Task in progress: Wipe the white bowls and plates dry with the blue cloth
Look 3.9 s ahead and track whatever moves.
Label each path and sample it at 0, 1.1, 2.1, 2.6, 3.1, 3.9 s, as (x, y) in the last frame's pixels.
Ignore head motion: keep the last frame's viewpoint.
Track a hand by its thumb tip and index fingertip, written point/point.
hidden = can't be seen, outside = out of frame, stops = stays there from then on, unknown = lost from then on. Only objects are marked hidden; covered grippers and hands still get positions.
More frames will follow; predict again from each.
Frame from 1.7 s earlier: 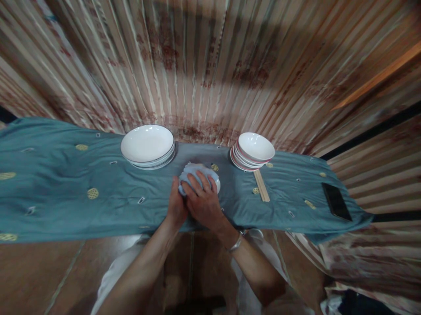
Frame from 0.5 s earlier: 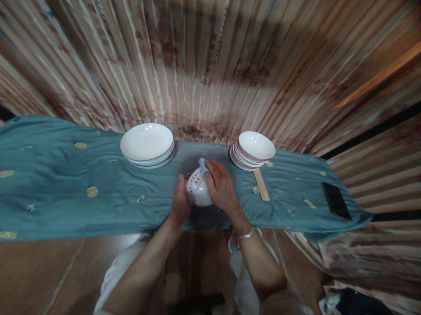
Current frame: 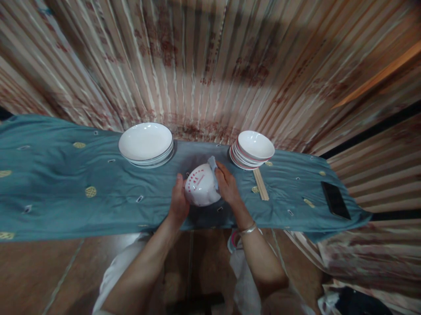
white bowl with red markings: (202, 186) (200, 185) (196, 185) (194, 185) stops
light blue cloth: (213, 167) (218, 175) (215, 185) (209, 190) (207, 189) (204, 183)
right hand: (216, 168)/(211, 162) (222, 175)/(216, 171) (215, 190)/(216, 177) (207, 199)/(214, 182) (204, 205)/(210, 188) (198, 206)/(190, 191)

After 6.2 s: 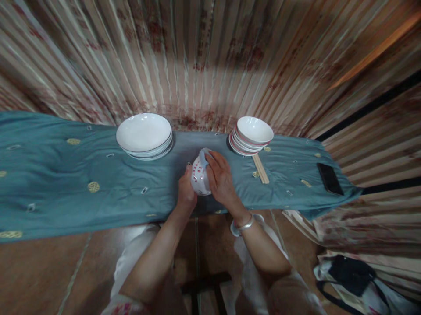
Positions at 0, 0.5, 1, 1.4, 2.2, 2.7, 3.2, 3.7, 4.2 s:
white bowl with red markings: (203, 174) (208, 174) (206, 173) (202, 173) (198, 173) stops
light blue cloth: (204, 158) (216, 158) (220, 162) (219, 164) (216, 172) (212, 176) (208, 170) (207, 166) (209, 165)
left hand: (190, 163)/(200, 166) (192, 162)/(201, 168) (188, 162)/(198, 164) (185, 163)/(196, 161) (181, 164)/(192, 161) (180, 162)/(189, 160) (179, 163)/(189, 160) (181, 162)/(191, 159) (182, 164)/(193, 156)
right hand: (209, 168)/(202, 154) (219, 160)/(213, 154) (221, 163)/(215, 159) (221, 165)/(215, 160) (217, 175)/(217, 166) (208, 184)/(216, 168) (201, 190)/(204, 170) (203, 184)/(201, 165) (205, 179)/(209, 159)

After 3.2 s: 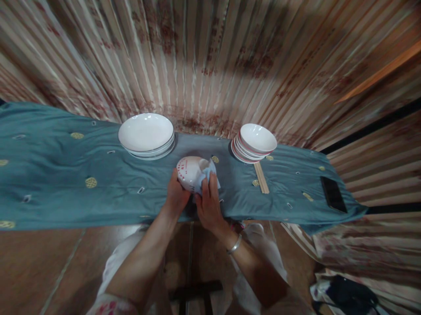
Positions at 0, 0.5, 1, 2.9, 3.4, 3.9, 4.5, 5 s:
white bowl with red markings: (193, 174) (193, 174) (196, 174) hidden hidden (202, 175) (201, 175) (198, 175)
light blue cloth: (207, 175) (206, 171) (208, 171) (188, 170) (208, 160) (220, 169) (221, 182) (213, 189)
right hand: (198, 195)/(203, 175) (200, 189)/(199, 170) (203, 184)/(209, 164) (188, 166)/(181, 165) (207, 154)/(201, 154) (217, 163)/(210, 161) (217, 171)/(212, 168) (215, 175)/(210, 171)

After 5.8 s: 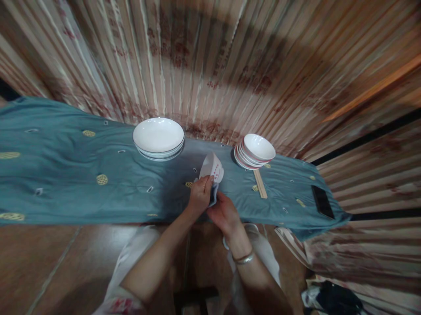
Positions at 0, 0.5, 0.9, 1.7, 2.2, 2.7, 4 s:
white bowl with red markings: (211, 171) (214, 175) (218, 178) (226, 180) stops
light blue cloth: (214, 194) (222, 203) (227, 208) (231, 211) (243, 175) (228, 167) (237, 176)
left hand: (213, 177)/(215, 186) (221, 188)/(223, 193) (230, 194)/(229, 199) (215, 179)/(213, 167) (211, 179)/(210, 174) stops
right hand: (209, 188)/(207, 181) (219, 197)/(222, 191) (225, 195)/(228, 197) (239, 204)/(238, 204) (244, 177)/(242, 171) (227, 171)/(226, 163) (241, 177)/(238, 175)

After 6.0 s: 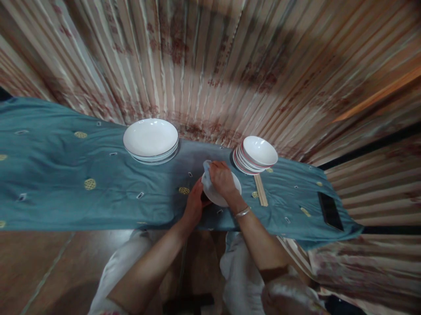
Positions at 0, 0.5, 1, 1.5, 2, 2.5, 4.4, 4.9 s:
white bowl with red markings: (221, 188) (221, 187) (221, 185) (255, 160) (269, 145) (263, 147) stops
light blue cloth: (207, 176) (228, 177) (241, 202) (268, 191) (274, 183) (265, 179) (179, 157) (178, 160)
left hand: (204, 181)/(207, 176) (208, 184)/(207, 177) (207, 183)/(205, 176) (237, 160)/(226, 148) (247, 139)/(249, 132) (244, 139)/(246, 134) unknown
right hand: (210, 168)/(206, 171) (235, 173)/(234, 176) (239, 191)/(234, 196) (274, 174)/(266, 165) (282, 163)/(279, 154) (269, 163)/(271, 155) (173, 142)/(171, 132) (169, 139)/(172, 129)

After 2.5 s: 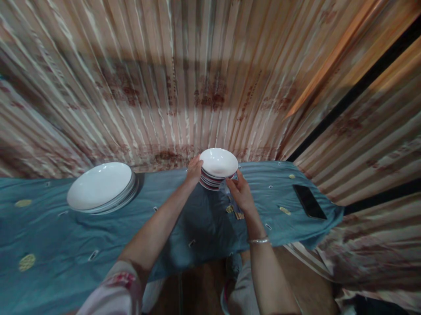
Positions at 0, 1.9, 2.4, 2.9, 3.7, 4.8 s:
light blue cloth: (230, 194) (142, 196) (138, 201) (148, 227) hidden (156, 230)
white plate with dark rim: (100, 186) (100, 188) (100, 187) (107, 201) (169, 223) (170, 218)
right hand: (226, 178)/(231, 168) (130, 183)/(128, 173) (122, 183)/(127, 170) (143, 204)/(150, 185) unknown

